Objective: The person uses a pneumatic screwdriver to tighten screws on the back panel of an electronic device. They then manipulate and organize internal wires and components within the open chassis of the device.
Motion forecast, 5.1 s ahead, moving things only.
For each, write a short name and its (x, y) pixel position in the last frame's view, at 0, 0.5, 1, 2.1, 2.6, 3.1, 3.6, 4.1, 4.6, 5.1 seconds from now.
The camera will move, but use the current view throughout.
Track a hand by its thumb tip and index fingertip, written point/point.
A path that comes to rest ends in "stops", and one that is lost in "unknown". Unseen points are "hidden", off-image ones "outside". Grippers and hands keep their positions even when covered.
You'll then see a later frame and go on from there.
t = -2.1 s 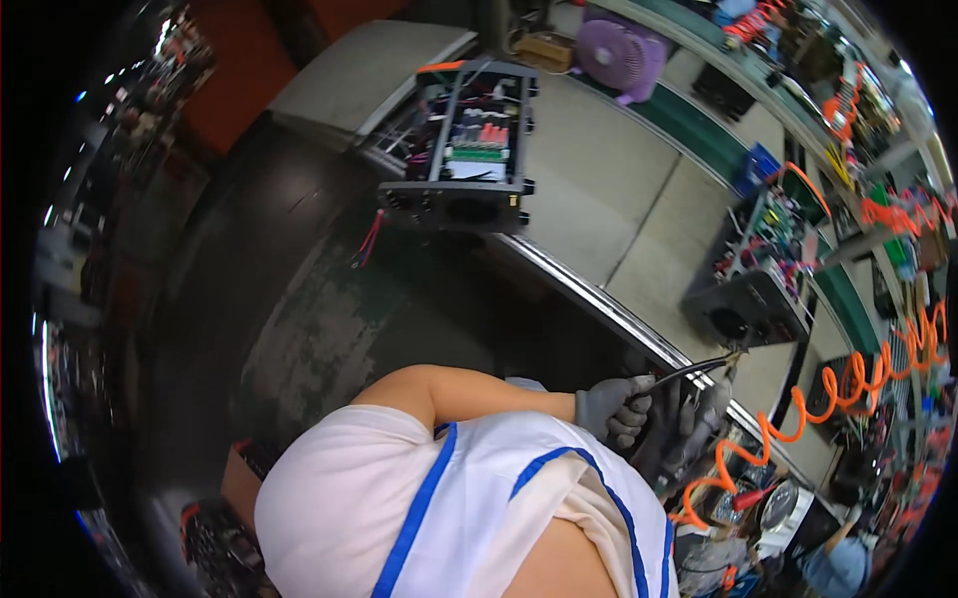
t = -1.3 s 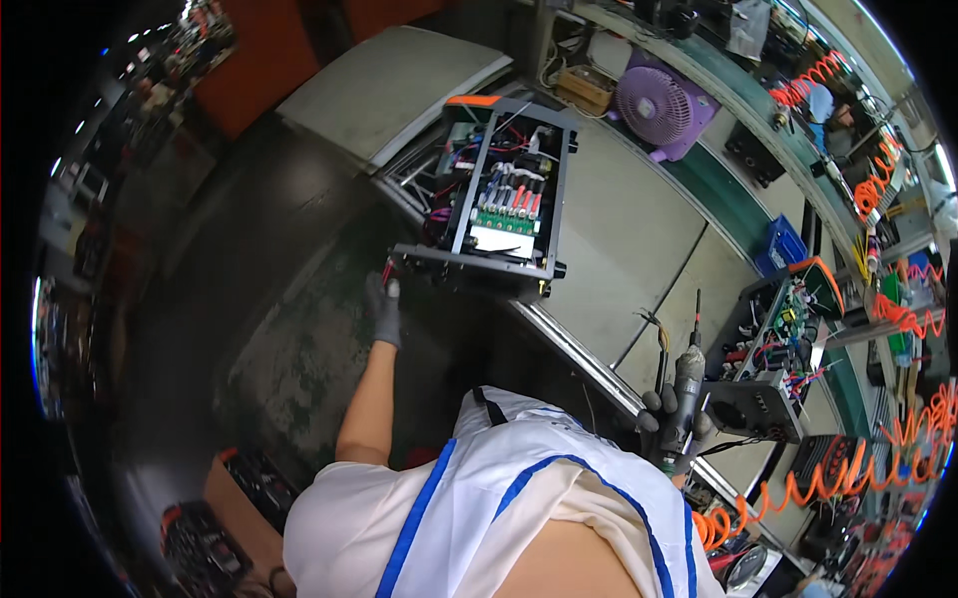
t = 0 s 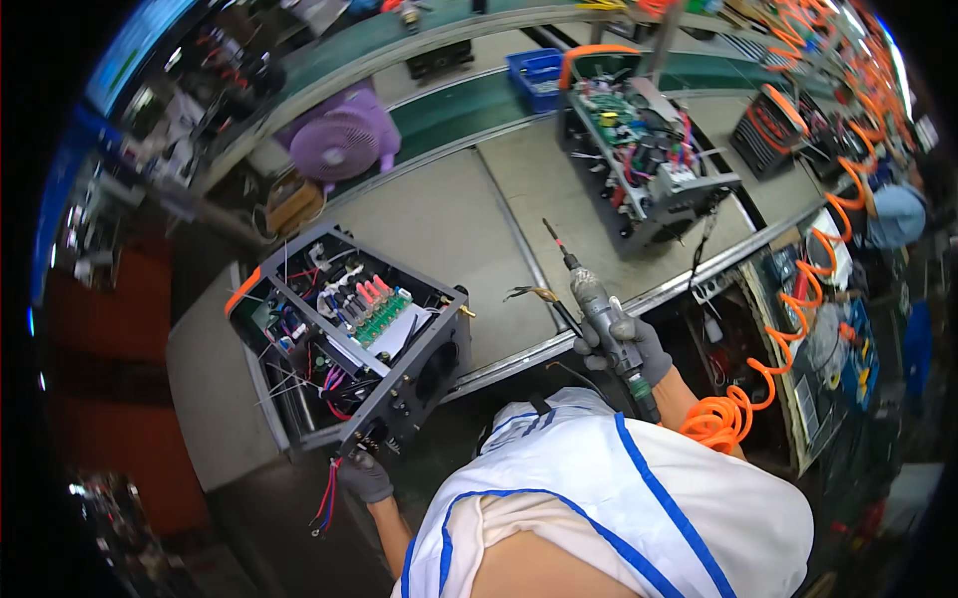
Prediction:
open gray device chassis with orange trim: (356, 341) (400, 254) (316, 293) stops
pneumatic screwdriver: (603, 321) (661, 319) (673, 305) (641, 300) (626, 305) (600, 317) (565, 326) (529, 346) (508, 348) (503, 357)
black power cable: (569, 318) (633, 318) (640, 310) (599, 300) (578, 297) (548, 303) hidden hidden hidden (458, 344)
left hand: (356, 447)/(354, 438) (464, 277)/(440, 285) (579, 313)/(578, 303) (529, 251)/(537, 240) (520, 247)/(521, 246) (485, 269)/(500, 256) (494, 306)/(505, 297) (510, 369)/(521, 361) (465, 381)/(480, 372) (407, 303)/(425, 290)
right hand: (620, 328)/(590, 313) (679, 339)/(645, 306) (702, 328)/(655, 302) (661, 305)/(615, 298) (654, 324)/(598, 299) (611, 337)/(571, 287) (582, 344)/(555, 332) (526, 347)/(505, 351) (505, 364)/(494, 367) (513, 383)/(486, 351)

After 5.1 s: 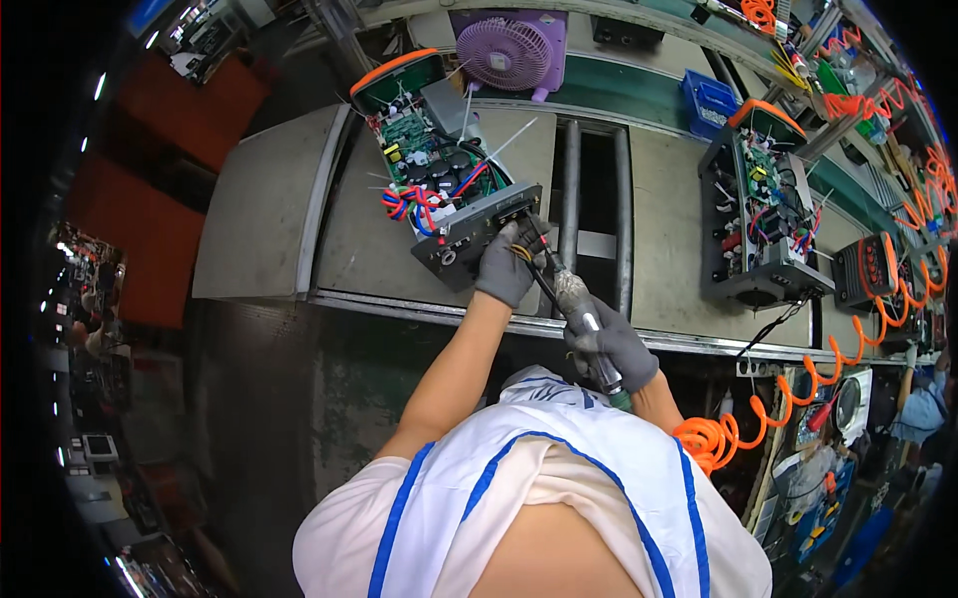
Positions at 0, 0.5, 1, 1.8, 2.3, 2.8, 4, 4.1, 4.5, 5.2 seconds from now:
pneumatic screwdriver: (582, 318) (573, 319) (563, 321) (551, 319) (556, 330) (542, 322) (566, 338) (572, 342) (574, 345) (573, 312)
black power cable: (542, 284) (534, 274) (525, 278) (516, 282) (520, 286) (508, 290) (528, 307) (531, 314) stops
left hand: (509, 222)/(533, 219) (499, 212)/(520, 206) (493, 220)/(504, 215) (493, 216)/(506, 216) (485, 214)/(502, 219) (481, 227)/(495, 218) (469, 249)/(494, 233) (475, 248)/(494, 239) (501, 236)/(506, 234) (511, 225)/(513, 228)
right hand: (581, 346)/(567, 304) (574, 350)/(559, 301) (564, 353)/(552, 303) (547, 348)/(540, 299) (559, 360)/(545, 308) (546, 353)/(534, 302) (570, 364)/(553, 318) (579, 374)/(557, 323) (583, 379)/(563, 324) (579, 336)/(559, 299)

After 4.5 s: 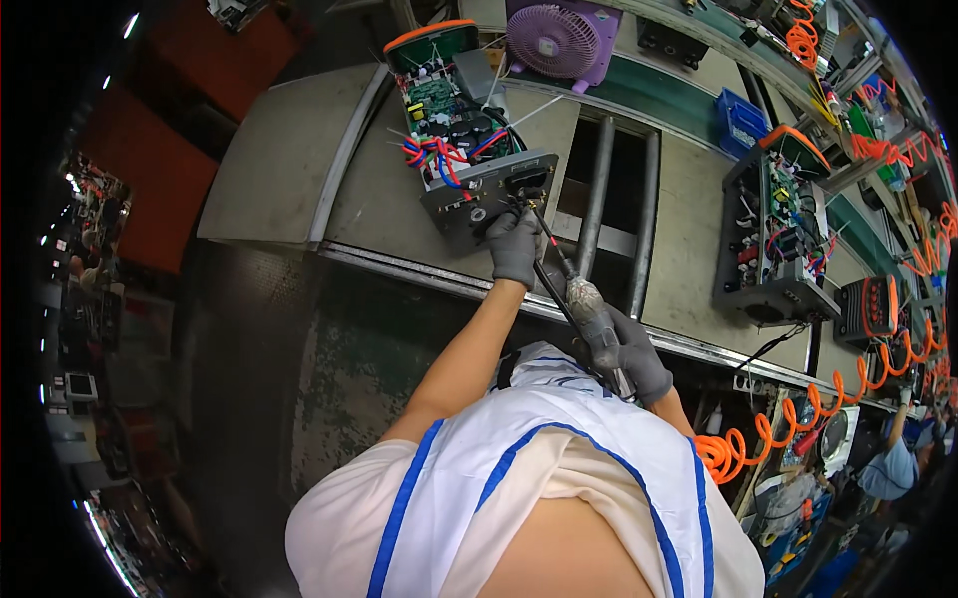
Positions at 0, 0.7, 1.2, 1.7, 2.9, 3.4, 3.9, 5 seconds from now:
pneumatic screwdriver: (596, 326) (597, 294) (602, 301) (593, 297) (590, 307) (564, 313) (569, 317) (572, 321)
black power cable: (554, 296) (554, 293) (554, 295) (547, 297) hidden (533, 252) (533, 257) (540, 256)
left hand: (529, 212)/(534, 210) (540, 203)/(541, 206) (543, 208)/(546, 210) (540, 204)/(543, 204) (533, 241)/(536, 236) (490, 204)/(507, 201) (496, 205)/(513, 203) (499, 206)/(509, 209)
right hand: (603, 360)/(584, 305) (602, 318)/(583, 280) (609, 330)/(591, 281) (599, 324)/(583, 281) (576, 332)/(578, 285) (560, 357)/(551, 318) (562, 358)/(557, 322) (566, 361)/(559, 309)

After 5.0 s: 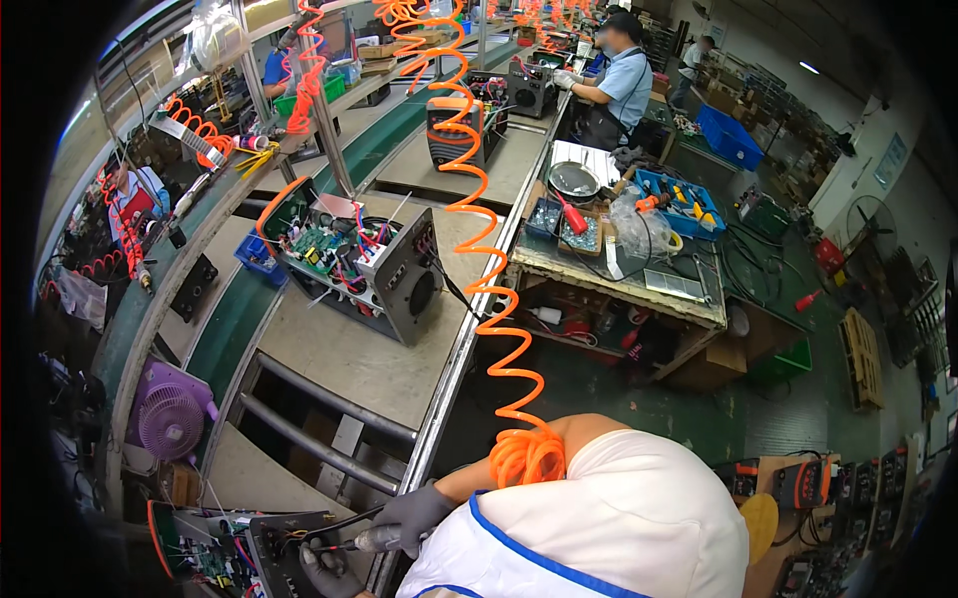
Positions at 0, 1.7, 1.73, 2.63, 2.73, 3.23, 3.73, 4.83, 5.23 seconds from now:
pneumatic screwdriver: (389, 535) (392, 535) (390, 534) (380, 517) (378, 519) (362, 530) (360, 534) (365, 544) (389, 544)
black power cable: (347, 522) (355, 516) (352, 515) (333, 514) (333, 516) (332, 520) (327, 526) (346, 517) (346, 517)
left hand: (301, 549)/(305, 539) (304, 554)/(309, 543) (301, 554)/(305, 544) (291, 524)/(294, 522) (291, 526)/(294, 525) (293, 529)/(294, 528) (289, 529)/(292, 530) (311, 555)/(313, 545) (304, 556)/(305, 547)
right hand: (422, 550)/(381, 539) (423, 546)/(387, 541) (421, 545)/(385, 540) (405, 526)/(364, 514) (403, 529)/(365, 516) (384, 540)/(350, 525) (380, 545)/(349, 529) (384, 560)/(350, 538) (412, 556)/(378, 540)

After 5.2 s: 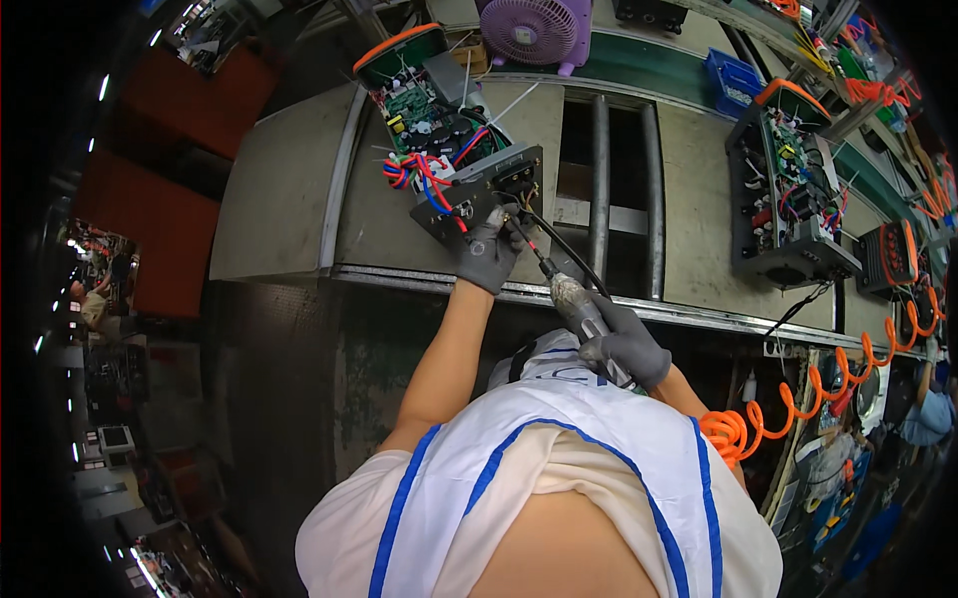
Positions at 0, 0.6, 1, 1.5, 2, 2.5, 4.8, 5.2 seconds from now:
open gray device chassis with orange trim: (442, 139) (442, 139) (442, 139) (442, 139) (442, 139) (442, 139) (503, 160) (583, 152)
pneumatic screwdriver: (585, 318) (591, 316) (591, 315) (582, 311) (593, 303) (610, 300) (774, 456) hidden
black power cable: (572, 254) (572, 254) (572, 254) (572, 254) (572, 254) (552, 233) (554, 283) (594, 303)
left hand: (496, 210)/(509, 209) (499, 211)/(506, 207) (500, 210)/(506, 205) (477, 203)/(492, 199) (479, 201)/(491, 198) (515, 199)/(517, 197) (499, 193)/(493, 198) (559, 210)/(547, 200)
right hand: (590, 352)/(575, 300) (594, 350)/(578, 294) (602, 345)/(580, 295) (579, 345)/(562, 298) (590, 343)/(575, 285) (619, 339)/(602, 281) (777, 447)/(782, 446) (806, 443)/(808, 443)

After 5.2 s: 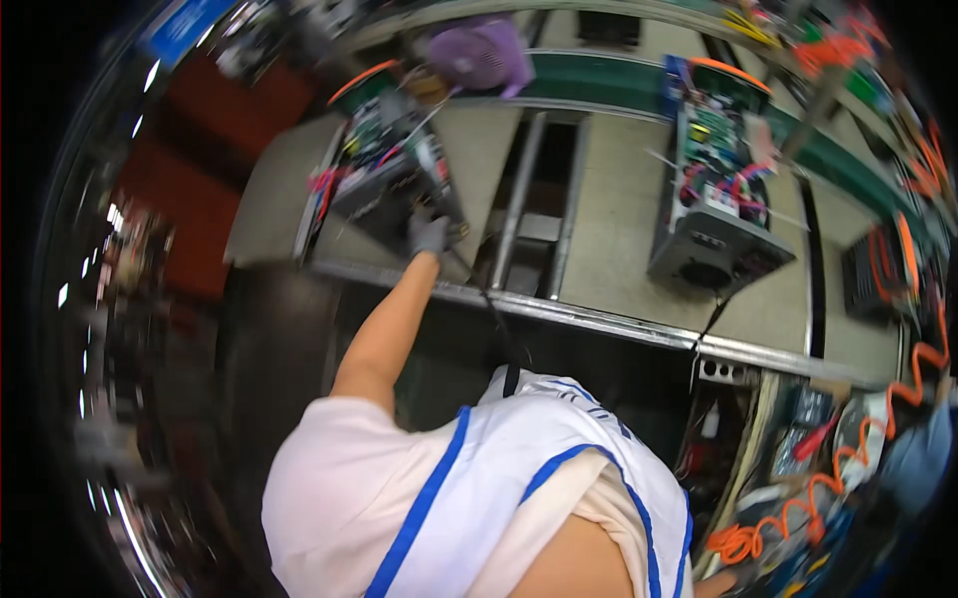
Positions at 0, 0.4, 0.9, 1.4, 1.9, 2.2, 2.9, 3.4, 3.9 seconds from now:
open gray device chassis with orange trim: (389, 161) (414, 165) (414, 165) (410, 138) (411, 163) (437, 176) (420, 180) (396, 178) (396, 178)
black power cable: (486, 299) (484, 263) (418, 238) stops
left hand: (449, 214)/(444, 207) (518, 300)/(522, 305) (399, 309)/(391, 301) (436, 189)/(434, 186) (335, 196)/(341, 188) (329, 192)/(332, 187) (325, 149)/(345, 146) (339, 194)/(331, 172) (340, 208)/(349, 220)
right hand: (758, 484)/(762, 485) (753, 447)/(752, 449) (652, 283)/(647, 273) (538, 172)/(539, 175) (383, 276)/(379, 250) (496, 100)/(513, 64) (568, 151)/(592, 117) (527, 146)/(543, 105) (352, 236)/(350, 253)

